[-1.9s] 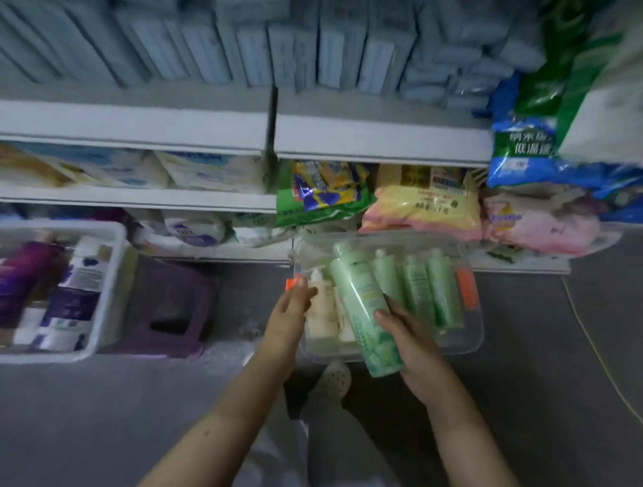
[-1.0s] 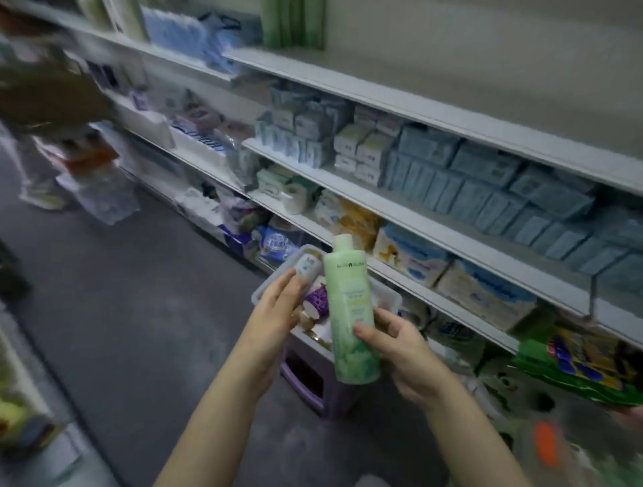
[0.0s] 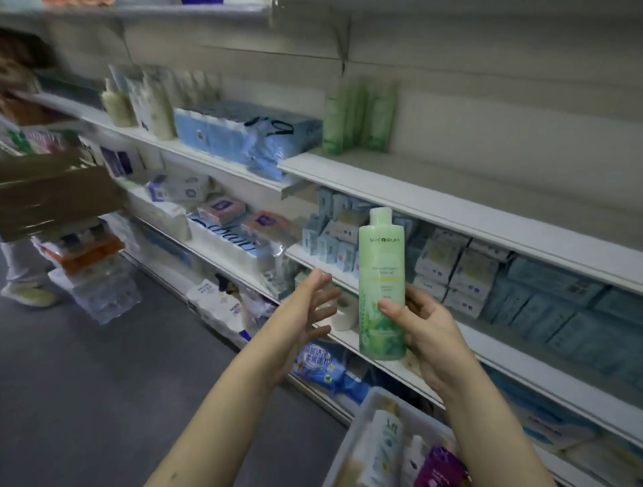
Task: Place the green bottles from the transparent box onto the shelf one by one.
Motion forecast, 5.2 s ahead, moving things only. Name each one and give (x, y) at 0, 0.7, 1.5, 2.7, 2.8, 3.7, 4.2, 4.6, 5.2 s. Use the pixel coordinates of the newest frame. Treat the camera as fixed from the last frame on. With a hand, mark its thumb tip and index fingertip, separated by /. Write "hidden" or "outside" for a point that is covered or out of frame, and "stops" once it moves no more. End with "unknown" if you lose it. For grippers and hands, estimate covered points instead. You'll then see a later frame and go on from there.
light green bottle: (382, 286) (336, 146) (354, 129) (361, 124) (363, 126) (361, 125) (340, 118) (340, 118) hidden
left hand: (320, 267)/(335, 270) (292, 129)/(303, 134) (330, 124)/(328, 113) (330, 137)/(331, 125) (329, 137)/(331, 126) (327, 136)/(329, 127) (282, 147)/(294, 139) (257, 175)/(284, 178) (335, 478)/outside
right hand: (375, 308)/(383, 284) (324, 156)/(345, 153) (345, 140)/(365, 135) (352, 141)/(367, 129) (353, 143)/(370, 131) (352, 143)/(369, 132) (312, 162)/(317, 155) (279, 209)/(306, 208) unknown

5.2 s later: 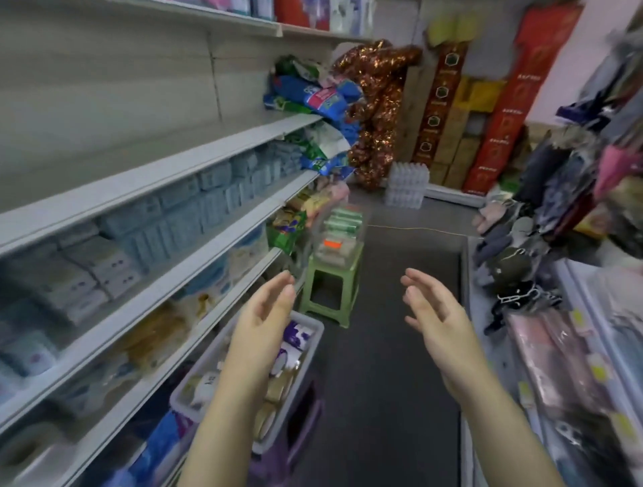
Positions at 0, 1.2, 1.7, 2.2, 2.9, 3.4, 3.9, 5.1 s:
light green bottle: (342, 227) (342, 227) (342, 227) (342, 227) (342, 227) (336, 227) (343, 205) (360, 237)
left hand: (290, 284)/(293, 269) (369, 188)/(367, 191) (346, 201)/(351, 205) (320, 213)/(320, 224) (321, 235)/(326, 240) (320, 234)/(324, 242) (325, 223)/(320, 232) (368, 232)/(358, 237)
right hand: (408, 286)/(403, 267) (410, 190)/(409, 183) (375, 184)/(373, 185) (351, 202)/(353, 202) (340, 221)/(341, 217) (341, 226)/(338, 220) (346, 197)/(343, 203) (371, 227)/(364, 237)

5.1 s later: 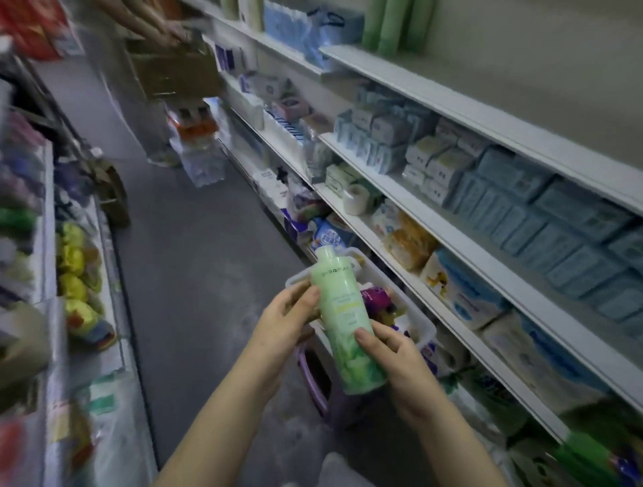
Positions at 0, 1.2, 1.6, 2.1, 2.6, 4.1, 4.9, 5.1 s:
light green bottle: (347, 321) (250, 70) (292, 40) (349, 15) (364, 18) stops
left hand: (319, 287)/(326, 283) (195, 61)/(206, 64) (260, 39)/(267, 40) (315, 17)/(325, 22) (350, 33)/(359, 30) (317, 47)/(325, 39) (264, 54)/(277, 49) (251, 71)/(261, 67)
right hand: (347, 335)/(341, 323) (247, 83)/(251, 79) (283, 43)/(299, 53) (343, 31)/(348, 26) (357, 38)/(366, 25) (338, 46)/(354, 43) (294, 69)/(303, 62) (272, 90)/(282, 85)

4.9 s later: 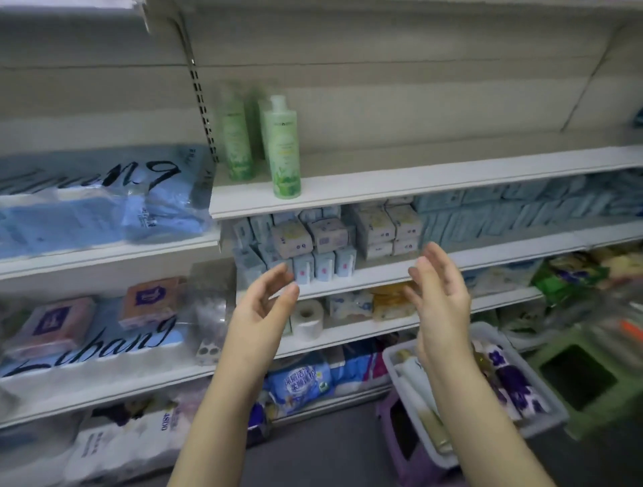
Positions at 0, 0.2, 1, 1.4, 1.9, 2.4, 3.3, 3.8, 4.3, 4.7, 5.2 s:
left hand: (294, 287)/(289, 262) (280, 333)/(279, 309) outside outside outside outside (627, 307)/(611, 312) (622, 309)/(615, 317) (623, 309)/(617, 315) (626, 309)/(612, 316) outside
right hand: (422, 260)/(428, 242) (415, 313)/(426, 292) outside outside outside outside outside outside outside outside outside

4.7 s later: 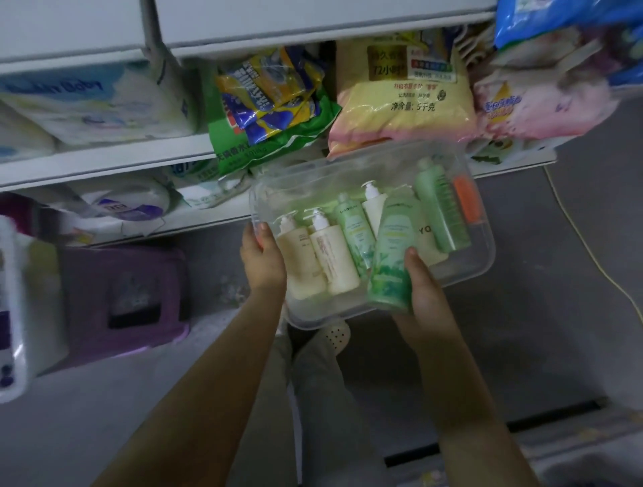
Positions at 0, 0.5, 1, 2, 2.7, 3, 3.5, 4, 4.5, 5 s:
light green bottle: (395, 249) (288, 421) hidden hidden hidden hidden hidden hidden hidden hidden
left hand: (261, 222)/(259, 224) (234, 418)/(267, 371) unknown
right hand: (407, 250)/(389, 244) (307, 419)/(263, 424) unknown

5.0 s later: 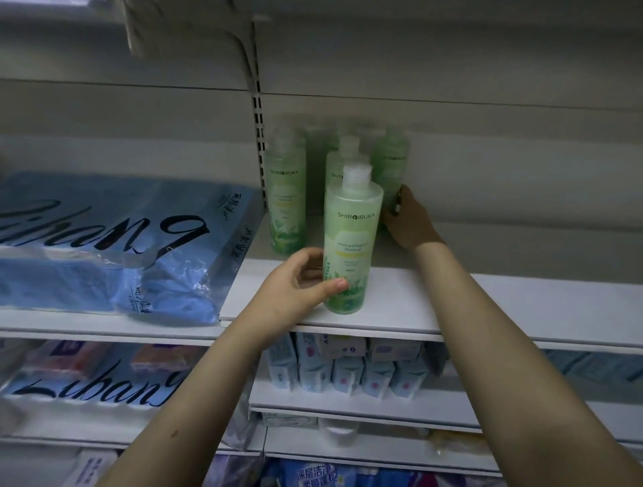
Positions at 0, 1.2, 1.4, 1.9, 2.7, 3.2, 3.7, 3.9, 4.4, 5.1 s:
left hand: (347, 286)/(337, 258) (339, 279)/(315, 231) (324, 294)/(297, 248) outside unknown
right hand: (380, 207)/(389, 191) (421, 256)/(445, 236) (468, 312)/(486, 284) outside unknown

